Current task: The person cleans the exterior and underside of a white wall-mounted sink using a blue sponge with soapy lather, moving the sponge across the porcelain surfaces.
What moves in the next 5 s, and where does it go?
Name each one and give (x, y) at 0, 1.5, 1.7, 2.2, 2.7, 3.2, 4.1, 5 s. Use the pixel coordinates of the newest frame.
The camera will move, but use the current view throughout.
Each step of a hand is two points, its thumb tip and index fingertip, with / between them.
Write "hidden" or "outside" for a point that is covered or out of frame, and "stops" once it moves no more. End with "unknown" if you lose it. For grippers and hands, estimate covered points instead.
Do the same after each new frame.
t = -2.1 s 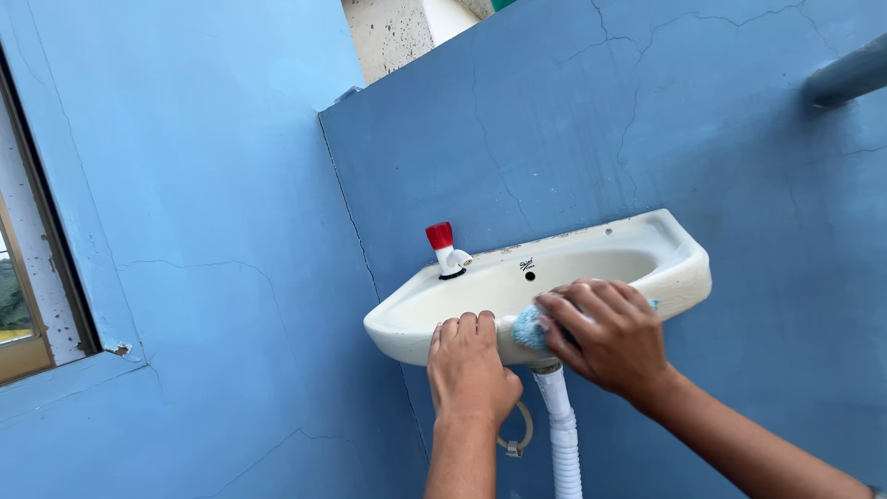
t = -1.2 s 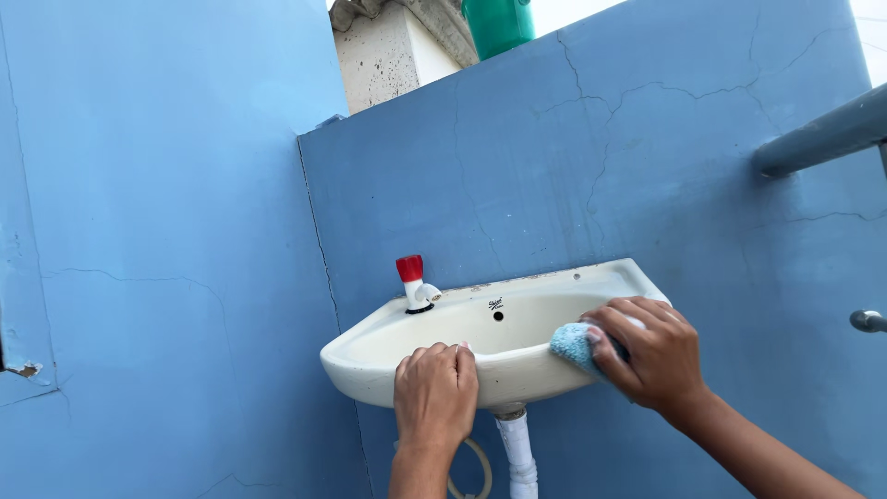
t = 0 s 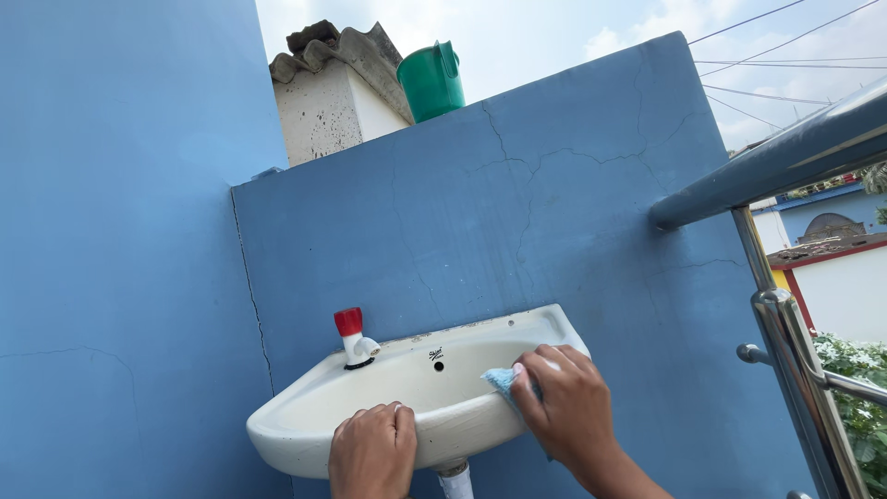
blue scrub sponge: (516, 390) (537, 370) (480, 426) (451, 445) (412, 470) (412, 470) (412, 470) (471, 441)
left hand: (396, 404)/(403, 426) (398, 399)/(403, 417) (388, 399)/(400, 422) (364, 398)/(402, 424) (367, 410)/(397, 423) (376, 403)/(385, 421) (399, 429)/(372, 443) (385, 472)/(381, 423)
right hand: (522, 369)/(523, 374) (550, 364)/(536, 341) (460, 460)/(442, 432) (467, 487)/(431, 479) (466, 483)/(409, 484) (396, 489)/(359, 470) outside/(425, 481) (514, 480)/(444, 474)

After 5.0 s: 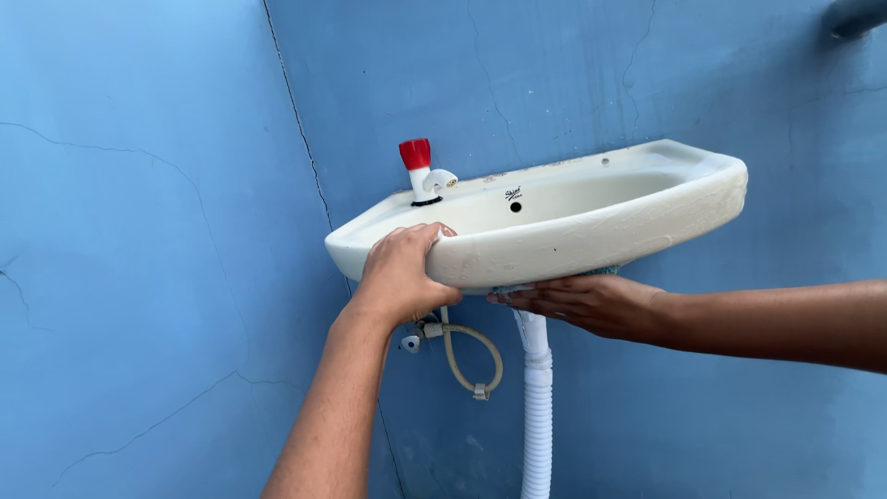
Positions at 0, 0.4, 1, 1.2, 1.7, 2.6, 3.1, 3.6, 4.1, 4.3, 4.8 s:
blue scrub sponge: (541, 284) (486, 309) (492, 307) (495, 307) (500, 305) (601, 285) (529, 303) (557, 286) (590, 248) (585, 241) (668, 246)
left hand: (457, 300)/(450, 255) (469, 236)/(450, 268) (431, 212)/(455, 257) (428, 219)/(449, 261) (422, 226)/(445, 263) (441, 237)/(453, 257) (438, 239)/(446, 264) (428, 234)/(444, 257) stops
right hand: (584, 323)/(511, 312) (497, 319)/(450, 311) (464, 316)/(428, 303) (443, 320)/(403, 304) (559, 338)/(502, 319) (647, 279)/(594, 303) (542, 335)/(501, 310) (557, 322)/(506, 308) (582, 297)/(522, 289) (567, 304)/(514, 285) (630, 303)/(588, 284)

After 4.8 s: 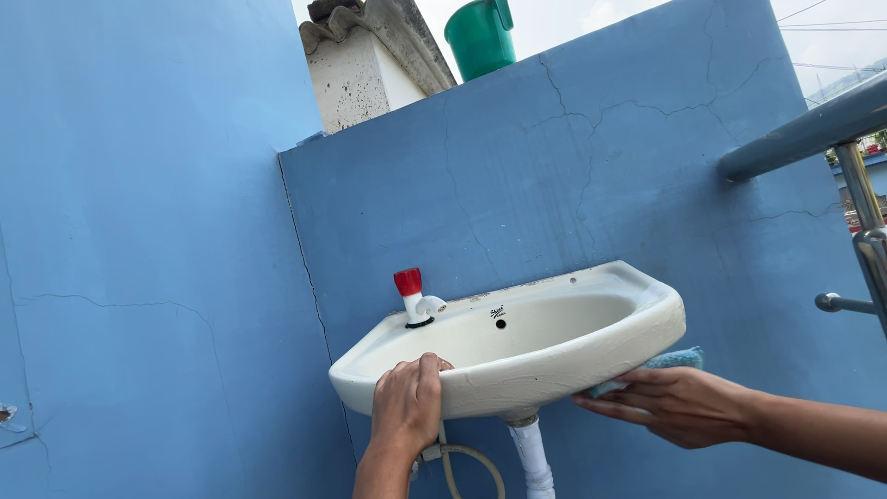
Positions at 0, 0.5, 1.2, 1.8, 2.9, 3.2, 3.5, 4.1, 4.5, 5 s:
blue scrub sponge: (649, 367) (544, 368) (569, 350) (538, 370) (504, 434) (507, 434) (511, 430) (500, 427) (517, 427) (435, 427)
left hand: (429, 368)/(454, 385) (425, 373)/(444, 383) (420, 357)/(451, 384) (424, 354)/(453, 384) (489, 407)/(446, 391) (490, 409)/(449, 393) (484, 404)/(450, 394) (479, 368)/(452, 383) (484, 375)/(462, 362) (455, 421)/(417, 375)
right hand: (625, 424)/(584, 406) (539, 433)/(495, 417) (559, 401)/(516, 373) (519, 415)/(517, 393) (533, 409)/(559, 362) (529, 407)/(562, 370) (521, 394)/(573, 376) (514, 376)/(575, 379) (507, 376)/(581, 383) (527, 352)/(559, 374)

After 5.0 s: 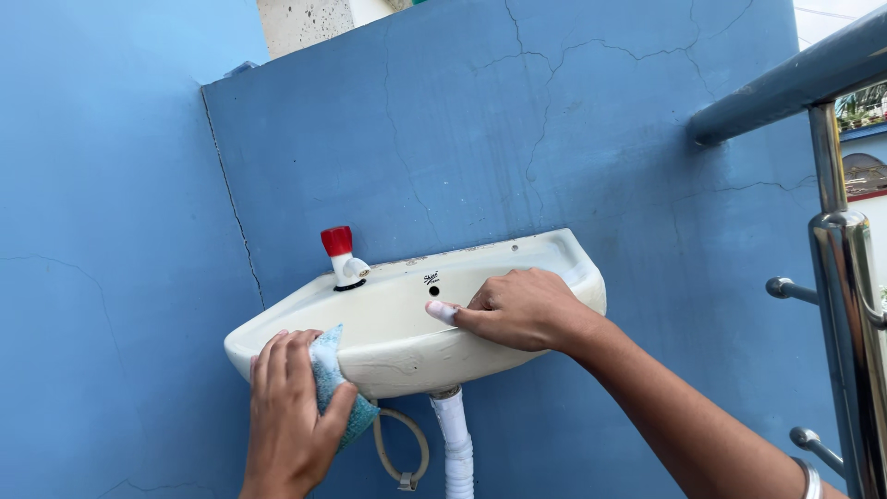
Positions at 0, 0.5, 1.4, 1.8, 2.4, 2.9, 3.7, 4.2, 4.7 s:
blue scrub sponge: (333, 388) (413, 379) (533, 326) (507, 347) (534, 308) (521, 312) (531, 318) (563, 318) (580, 263)
left hand: (354, 383)/(319, 332) (429, 371)/(397, 362) (368, 311)/(378, 346) (365, 314)/(379, 333) (374, 316)/(385, 327) (379, 312)/(389, 338) (402, 310)/(396, 346) (473, 292)/(466, 328) (512, 285)/(468, 318)
right hand: (435, 311)/(478, 334) (428, 315)/(485, 345) (543, 290)/(536, 273) (381, 329)/(413, 320) (542, 261)/(540, 271) (502, 296)/(521, 287) (527, 293)/(533, 286) (588, 293)/(606, 291) (576, 239)/(565, 235)

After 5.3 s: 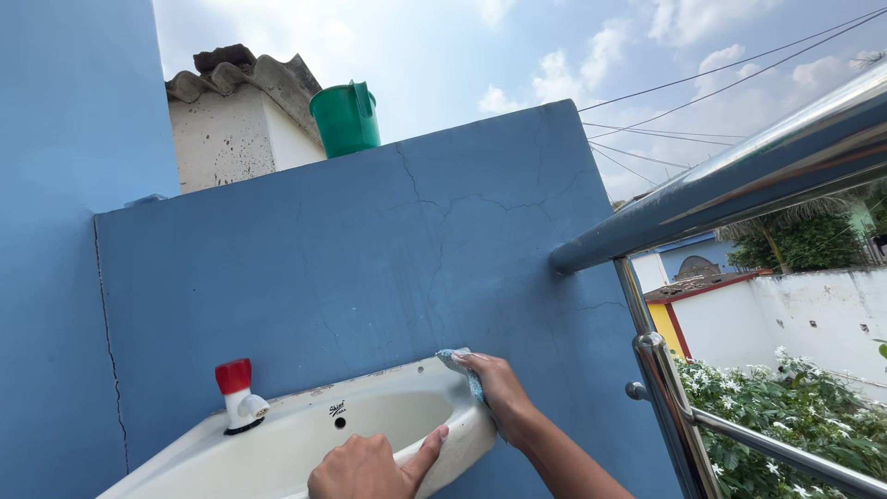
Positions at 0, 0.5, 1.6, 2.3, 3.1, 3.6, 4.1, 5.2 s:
blue scrub sponge: (464, 369) (464, 379) (459, 379) (474, 383) (448, 405) (441, 430) (368, 489) (437, 427)
left hand: (439, 433)/(375, 484) (440, 412)/(424, 459) (433, 415)/(427, 466) (430, 413)/(427, 462) (388, 432)/(382, 471) (314, 467)/outside (279, 464)/outside (249, 471)/outside
right hand: (463, 356)/(448, 369) (458, 355)/(446, 358) (451, 365)/(432, 362) (468, 361)/(450, 368) (419, 424)/(418, 434) (444, 406)/(429, 411) (296, 483)/(318, 477) (430, 409)/(427, 414)

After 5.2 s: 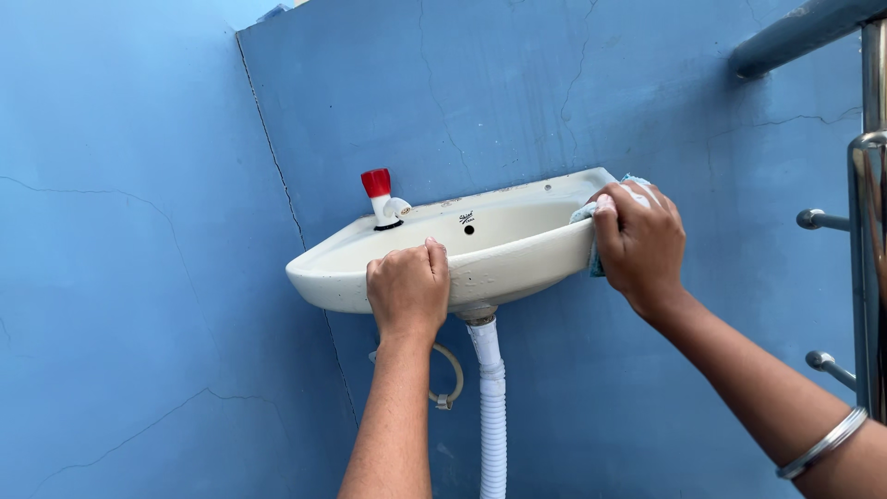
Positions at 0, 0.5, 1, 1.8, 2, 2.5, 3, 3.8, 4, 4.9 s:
blue scrub sponge: (607, 219) (535, 264) (513, 247) (488, 243) (504, 273) (509, 242) (573, 250) (465, 277) (500, 297) (485, 279)
left hand: (429, 239)/(437, 282) (427, 245)/(437, 285) (423, 231)/(440, 288) (420, 233)/(442, 288) (426, 237)/(443, 290) (419, 231)/(438, 283) (414, 229)/(436, 292) (405, 226)/(429, 266) (402, 232)/(437, 269) (392, 227)/(437, 268)
right hand: (605, 199)/(595, 209) (528, 242)/(530, 238) (463, 262)/(474, 242) (440, 256)/(453, 245) (494, 251)/(500, 243) (463, 265)/(473, 242) (528, 301)/(545, 240) (463, 348)/(426, 314) (511, 324)/(472, 321) (489, 340)/(447, 323)

